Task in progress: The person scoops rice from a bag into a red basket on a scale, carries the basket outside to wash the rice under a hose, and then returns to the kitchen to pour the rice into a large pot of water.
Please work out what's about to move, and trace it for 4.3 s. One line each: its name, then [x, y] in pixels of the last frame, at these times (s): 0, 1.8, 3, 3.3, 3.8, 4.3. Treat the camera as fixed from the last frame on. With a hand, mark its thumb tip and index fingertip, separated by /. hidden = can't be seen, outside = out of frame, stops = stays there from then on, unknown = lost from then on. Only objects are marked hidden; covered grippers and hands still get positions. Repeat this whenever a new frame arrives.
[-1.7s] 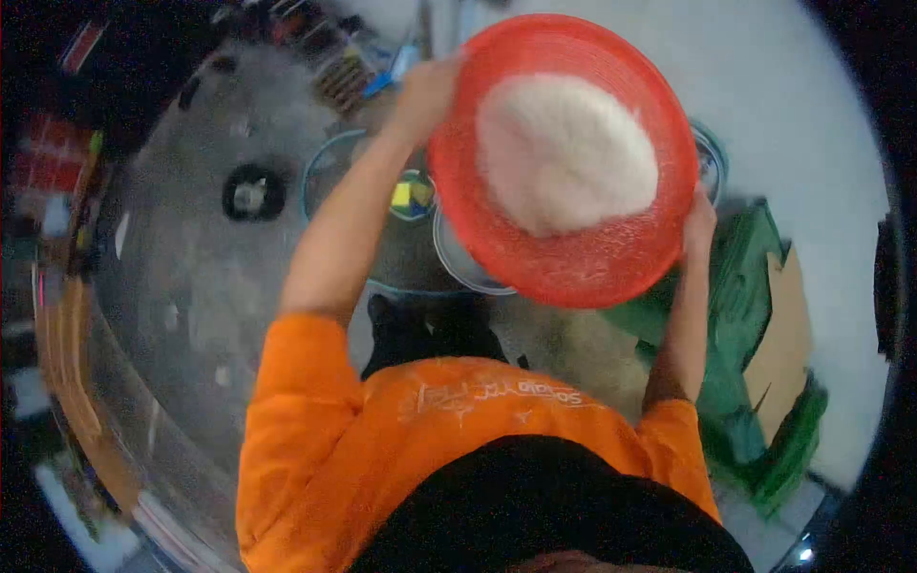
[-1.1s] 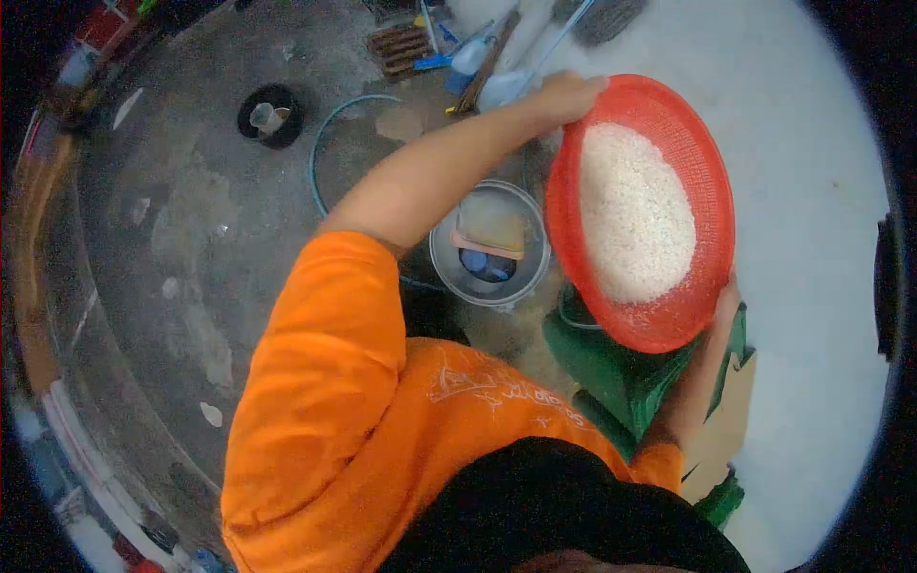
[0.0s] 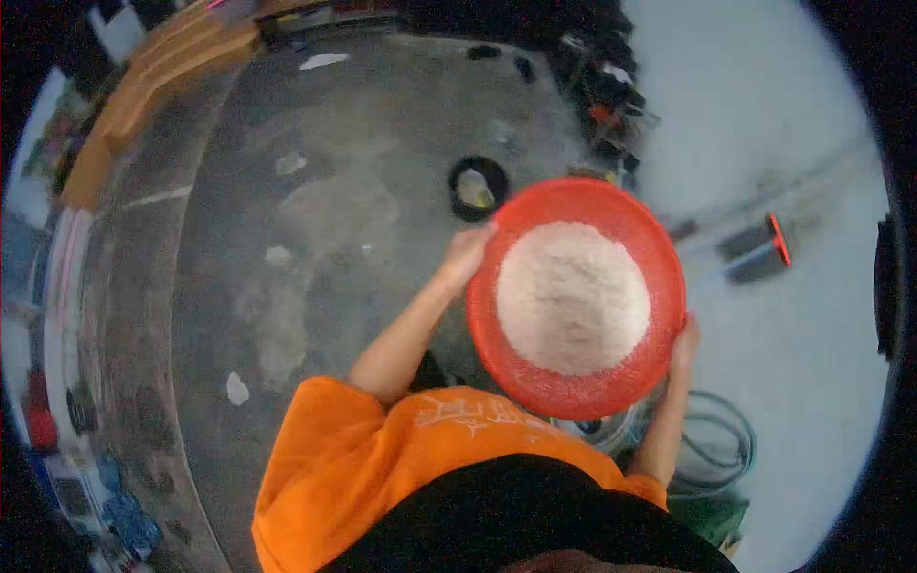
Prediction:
red plastic colander basket: [576, 298] [768, 312] [748, 530] [756, 510] [782, 476] hidden
left hand: [487, 228]/[500, 239] [689, 551]/[629, 564] outside outside outside unknown
right hand: [690, 307]/[671, 305] [802, 176]/[776, 168] [846, 419]/[832, 403] [836, 390]/[819, 379] [852, 356]/[837, 343] unknown

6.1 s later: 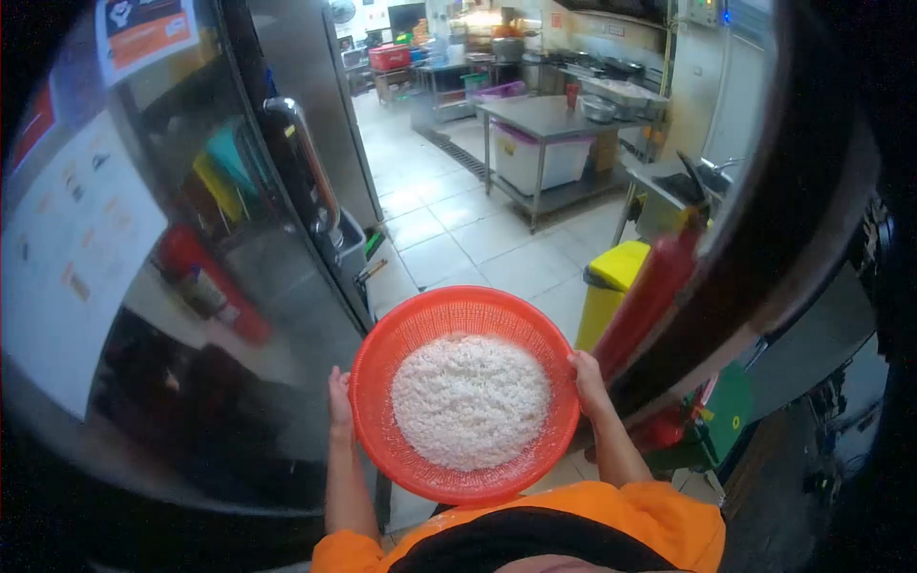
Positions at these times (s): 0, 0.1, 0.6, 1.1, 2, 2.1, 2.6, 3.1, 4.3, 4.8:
red plastic colander basket: [466, 394] [357, 338] [200, 275] [174, 254] [181, 245] [184, 246] [189, 248] [196, 256] [192, 247] [176, 271]
left hand: [337, 371]/[368, 373] [270, 325]/[294, 326] [174, 267]/[183, 268] [155, 247]/[162, 247] [154, 249]/[162, 247] [156, 250]/[164, 248] [161, 253]/[169, 252] [170, 254]/[178, 256] [170, 245]/[175, 249] [159, 271]/[165, 271]
right hand: [571, 353]/[562, 356] [458, 296]/[452, 304] [233, 247]/[232, 252] [194, 231]/[194, 234] [205, 224]/[205, 226] [209, 225]/[208, 228] [209, 228]/[211, 232] [217, 241]/[219, 243] [207, 238]/[213, 237] [187, 254]/[193, 254]

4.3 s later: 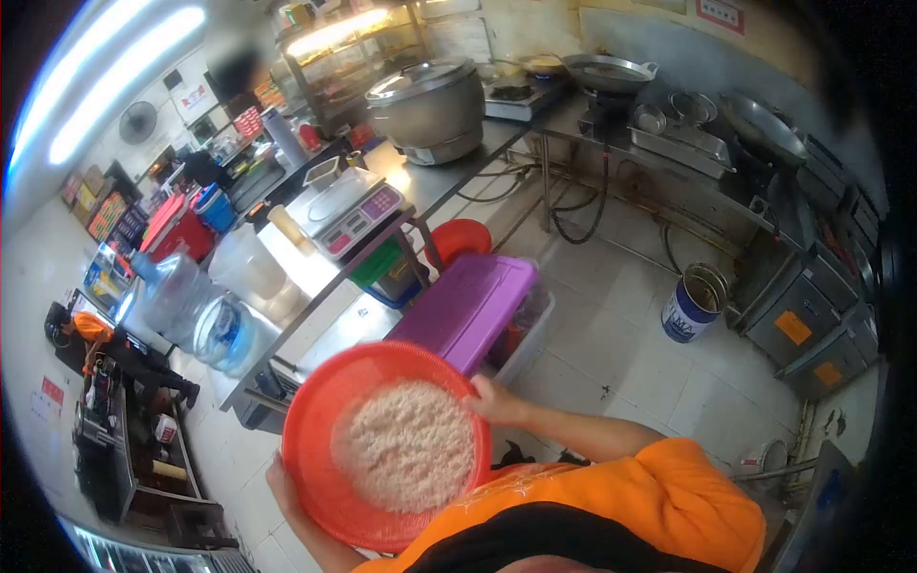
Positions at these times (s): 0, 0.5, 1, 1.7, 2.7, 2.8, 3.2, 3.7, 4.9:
red plastic colander basket: [387, 446] [374, 534] outside [369, 570] [371, 528] [372, 524] [373, 508] [376, 508] [386, 456]
large steel pot lid: [421, 79] [421, 79] [421, 79] [421, 79] [510, 161] [517, 168] [540, 193] [536, 217] [514, 186]
left hand: [276, 455]/[295, 459] [270, 530]/[292, 525] outside outside unknown
right hand: [462, 400]/[466, 390] [443, 486]/[457, 471] [409, 511]/[423, 502] [408, 533]/[423, 514] unknown

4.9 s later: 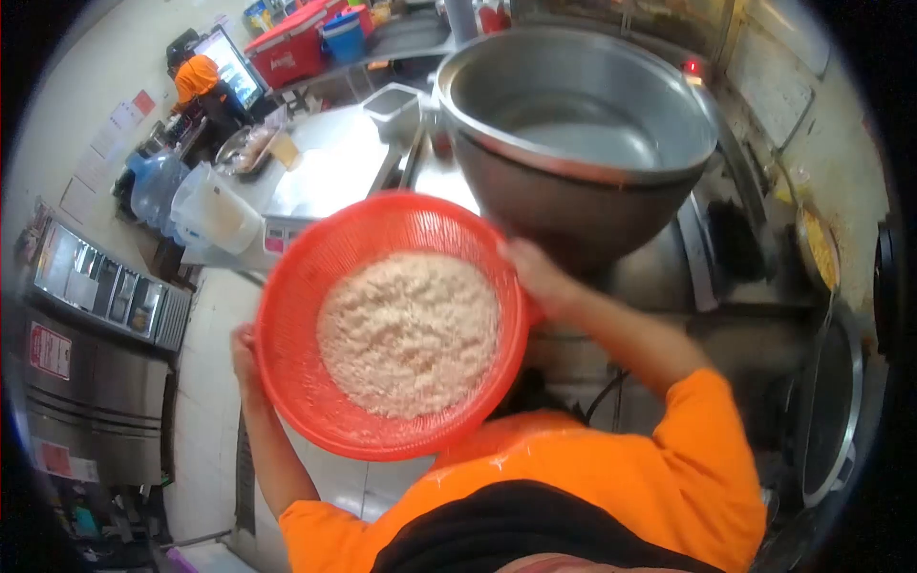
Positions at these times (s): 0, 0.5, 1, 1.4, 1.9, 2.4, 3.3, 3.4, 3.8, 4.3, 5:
red plastic colander basket: [391, 325] [447, 198] [518, 54] outside outside outside outside outside outside outside [573, 30]

